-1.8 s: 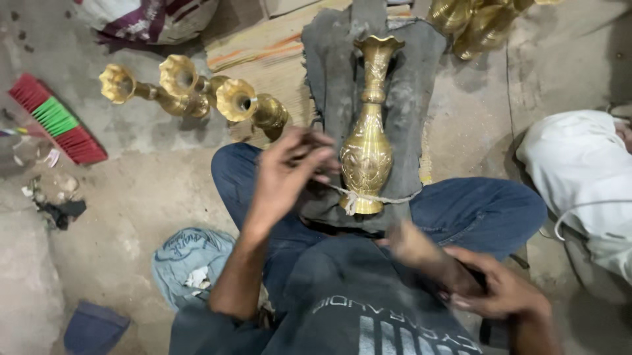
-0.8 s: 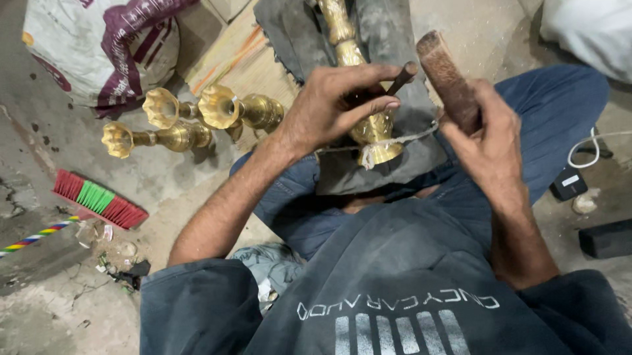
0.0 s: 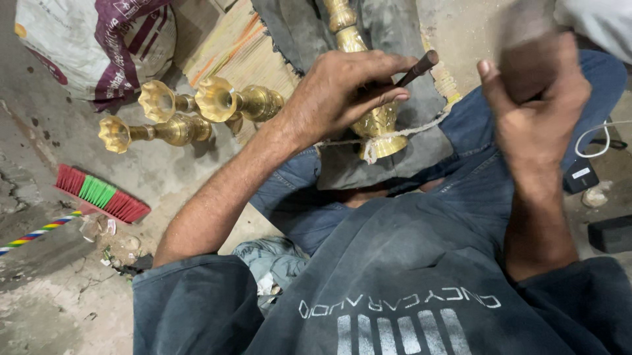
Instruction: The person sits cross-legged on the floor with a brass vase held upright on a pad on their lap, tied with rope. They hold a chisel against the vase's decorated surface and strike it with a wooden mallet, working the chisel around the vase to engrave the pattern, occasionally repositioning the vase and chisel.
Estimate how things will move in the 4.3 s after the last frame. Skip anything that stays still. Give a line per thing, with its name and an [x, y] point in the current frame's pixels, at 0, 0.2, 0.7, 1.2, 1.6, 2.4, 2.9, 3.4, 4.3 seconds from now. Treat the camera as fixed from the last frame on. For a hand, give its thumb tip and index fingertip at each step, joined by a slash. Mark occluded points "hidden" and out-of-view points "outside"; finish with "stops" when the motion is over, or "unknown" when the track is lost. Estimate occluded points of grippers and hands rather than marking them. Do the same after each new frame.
wooden block mallet: [528, 54] [536, 53] [548, 46] [558, 45] [493, 64] [537, 44] [556, 40] [543, 41] [501, 50]
right hand: [494, 82]/[521, 68] [492, 80]/[527, 45] [489, 77]/[520, 65] [499, 76]/[523, 65] [483, 73]/[522, 51] [492, 68]/[522, 38] [502, 70]/[522, 49] [488, 75]/[515, 57] [505, 74]/[518, 55]

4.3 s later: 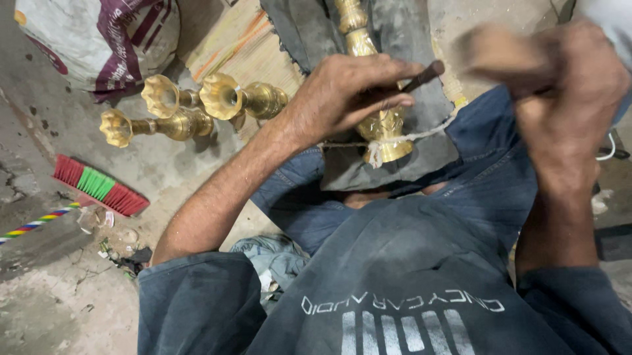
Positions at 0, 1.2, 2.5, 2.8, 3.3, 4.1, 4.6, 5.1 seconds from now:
wooden block mallet: [515, 59] [557, 42] [485, 58] [514, 46] [543, 36] [480, 57] [497, 42] [539, 26]
dark metal chisel: [416, 82] [413, 84] [406, 81] [407, 76] [405, 82] [400, 82] [403, 78] [401, 76]
left hand: [408, 105]/[419, 70] [403, 109]/[414, 72] [400, 102]/[411, 66] [400, 101]/[411, 65] [398, 104]/[409, 68] [399, 103]/[408, 65] [394, 99]/[403, 64] [395, 99]/[403, 63]
right hand: [518, 83]/[533, 66] [517, 68]/[528, 61] [507, 72]/[522, 53] [512, 70]/[530, 49] [498, 70]/[527, 55] [510, 67]/[522, 53] [508, 57]/[517, 46] [507, 48]/[525, 34]

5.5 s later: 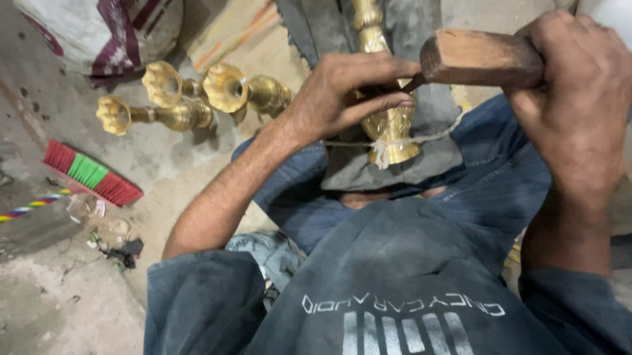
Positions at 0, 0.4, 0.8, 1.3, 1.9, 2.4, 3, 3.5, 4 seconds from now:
wooden block mallet: [489, 59] [489, 57] [552, 37] [486, 56] [519, 44] [482, 49] [531, 16] [466, 57] [525, 25]
dark metal chisel: [411, 86] [409, 85] [411, 77] [408, 83] [409, 82] [406, 81] [397, 75] [394, 83] [399, 77]
left hand: [406, 102]/[418, 66] [406, 102]/[417, 67] [406, 100]/[417, 61] [402, 101]/[415, 63] [401, 100]/[413, 66] [403, 100]/[415, 63] [392, 93]/[410, 59] [387, 100]/[395, 68] [392, 98]/[405, 64]
right hand: [510, 72]/[534, 57] [526, 74]/[529, 51] [521, 70]/[530, 51] [511, 70]/[529, 46] [506, 68]/[524, 50] [516, 68]/[528, 51] [509, 51]/[519, 32] [501, 54]/[511, 39] [495, 51]/[516, 38]

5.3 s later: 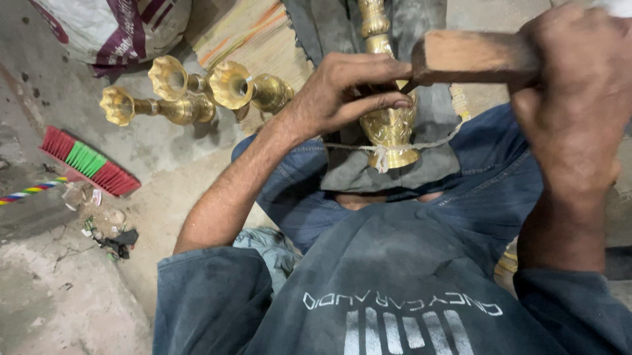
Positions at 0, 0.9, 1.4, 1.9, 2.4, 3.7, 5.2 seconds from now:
wooden block mallet: [482, 58] [481, 63] [492, 56] [519, 47] [516, 46] [478, 54] [504, 54]
right hand: [519, 77]/[525, 52] [515, 72]/[527, 49] [534, 78]/[534, 60] [529, 74]/[531, 46] [508, 75]/[529, 44] [459, 93]/[492, 50] [521, 90]/[530, 68]

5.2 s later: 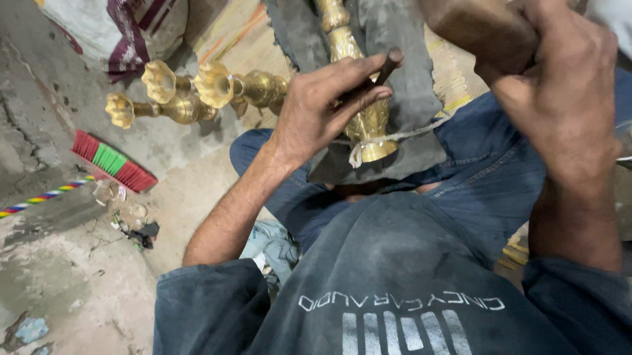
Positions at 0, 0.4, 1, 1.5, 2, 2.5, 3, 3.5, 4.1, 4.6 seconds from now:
wooden block mallet: [486, 30] [487, 26] [457, 28] [479, 24] [451, 34] [486, 18] [435, 16] [358, 49] [374, 5] [329, 36]
dark metal chisel: [383, 74] [383, 71] [380, 71] [378, 67] [373, 73] [373, 64] [353, 68] [308, 104] [317, 80] [327, 88]
left hand: [384, 100]/[382, 60] [384, 98]/[384, 58] [382, 96]/[378, 57] [377, 97]/[377, 54] [376, 93]/[374, 51] [375, 89]/[374, 48] [359, 76]/[357, 41] [317, 114]/[313, 102] [338, 88]/[326, 76] [342, 95]/[324, 86]
right hand: [510, 68]/[514, 43] [510, 57]/[517, 36] [511, 56]/[508, 18] [500, 55]/[504, 25] [509, 56]/[508, 26] [498, 45]/[495, 18] [476, 35]/[478, 6] [359, 109]/[374, 30] [391, 50]/outside [401, 12]/outside

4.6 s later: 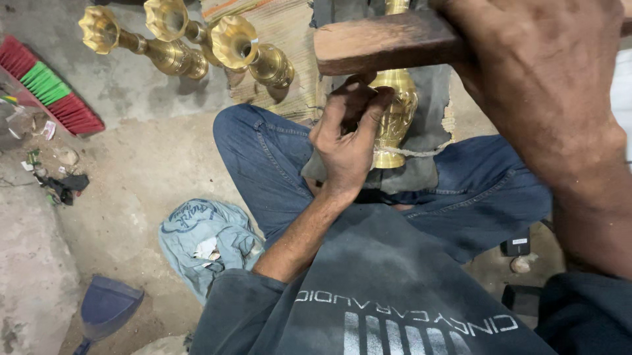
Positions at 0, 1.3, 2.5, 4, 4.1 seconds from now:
wooden block mallet: [400, 41] [392, 49] [409, 59] [396, 53] [394, 56]
left hand: [377, 100]/[365, 85] [380, 101]/[363, 100] [379, 103]/[368, 94] [384, 103]/[372, 99] [386, 104]/[372, 100]
right hand: [469, 45]/[452, 2] [481, 48]/[469, 23] [482, 65]/[470, 40] [467, 68]/[473, 57] [468, 68]/[472, 56]

